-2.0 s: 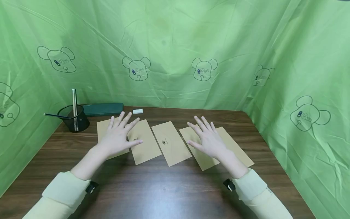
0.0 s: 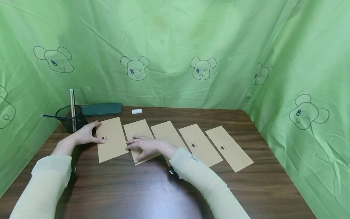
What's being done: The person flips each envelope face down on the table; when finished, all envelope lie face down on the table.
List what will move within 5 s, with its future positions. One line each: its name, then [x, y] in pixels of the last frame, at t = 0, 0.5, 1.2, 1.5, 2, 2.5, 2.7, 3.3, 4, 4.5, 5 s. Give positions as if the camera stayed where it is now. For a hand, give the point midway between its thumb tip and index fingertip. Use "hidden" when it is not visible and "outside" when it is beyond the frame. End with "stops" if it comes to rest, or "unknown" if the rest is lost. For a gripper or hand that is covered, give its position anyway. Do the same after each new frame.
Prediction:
brown paper envelope: [112, 139] [112, 142] [111, 143] [112, 143] [114, 141] [114, 133] [114, 135] [113, 140] [111, 146] stops
left hand: [100, 132] [100, 133] [95, 130] [96, 130] [96, 125] [98, 116] [100, 114] [106, 119] [111, 129] [112, 128] [118, 126]
right hand: [128, 157] [130, 159] [131, 159] [131, 160] [127, 155] [115, 143] [114, 143] [121, 152] [125, 159] [126, 160] [142, 148]

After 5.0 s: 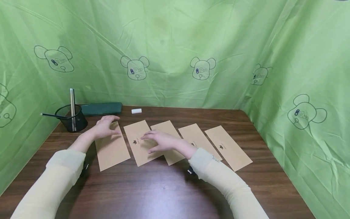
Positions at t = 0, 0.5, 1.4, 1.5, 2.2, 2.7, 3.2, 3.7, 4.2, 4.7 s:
brown paper envelope: [142, 142] [142, 142] [142, 144] [142, 144] [142, 141] [145, 138] [145, 134] [145, 132] [142, 131] [142, 135]
left hand: [118, 125] [125, 131] [127, 133] [127, 132] [125, 125] [127, 120] [128, 114] [131, 106] [134, 109] [130, 120]
right hand: [142, 147] [154, 151] [155, 153] [155, 153] [153, 152] [147, 142] [142, 142] [147, 138] [153, 137] [154, 140]

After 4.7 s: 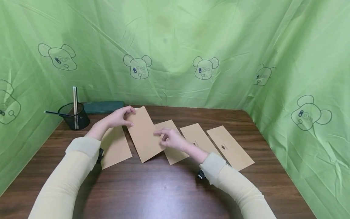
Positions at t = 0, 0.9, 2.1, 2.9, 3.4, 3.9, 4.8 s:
brown paper envelope: [144, 134] [144, 142] stops
left hand: [132, 119] [134, 130] [147, 126] [157, 131] [158, 132] [159, 130] [157, 126]
right hand: [156, 139] [153, 149] [171, 145] [184, 151] [184, 152] [184, 152] [181, 149]

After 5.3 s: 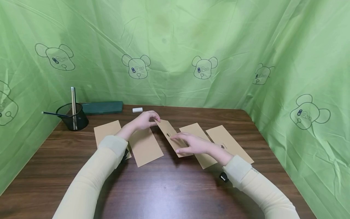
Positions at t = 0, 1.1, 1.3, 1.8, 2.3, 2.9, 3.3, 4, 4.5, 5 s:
brown paper envelope: [174, 139] [176, 129] [175, 129] [175, 130] [174, 133] [174, 139] [173, 141] stops
left hand: [157, 123] [160, 107] [160, 109] [159, 118] [160, 121] [160, 128] [159, 130] [168, 126] [180, 127] [183, 130]
right hand: [172, 145] [180, 132] [181, 131] [183, 130] [183, 135] [181, 143] [181, 145] [190, 142] [207, 147] [215, 154]

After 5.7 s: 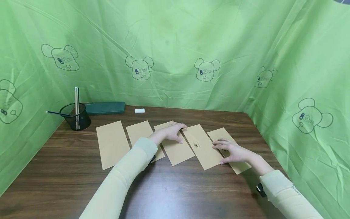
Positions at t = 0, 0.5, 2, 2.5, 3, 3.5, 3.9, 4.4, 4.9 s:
brown paper envelope: [203, 147] [203, 147] [205, 146] [207, 144] [208, 142] [208, 139] [208, 138] [207, 141] [205, 145]
left hand: [185, 136] [185, 134] [187, 130] [189, 128] [190, 122] [193, 118] [190, 125] [187, 131] [187, 136]
right hand: [217, 156] [216, 156] [213, 154] [210, 144] [207, 141] [212, 137] [215, 135] [214, 138] [210, 146]

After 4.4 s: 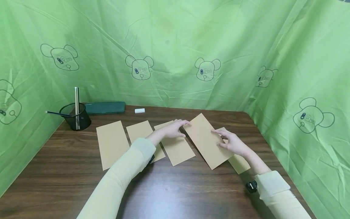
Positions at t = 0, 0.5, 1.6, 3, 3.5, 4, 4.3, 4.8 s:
left hand: [188, 131] [188, 136] [190, 137] [216, 147] stops
right hand: [214, 138] [210, 146] [212, 146] [237, 150] [229, 138] [227, 136] stops

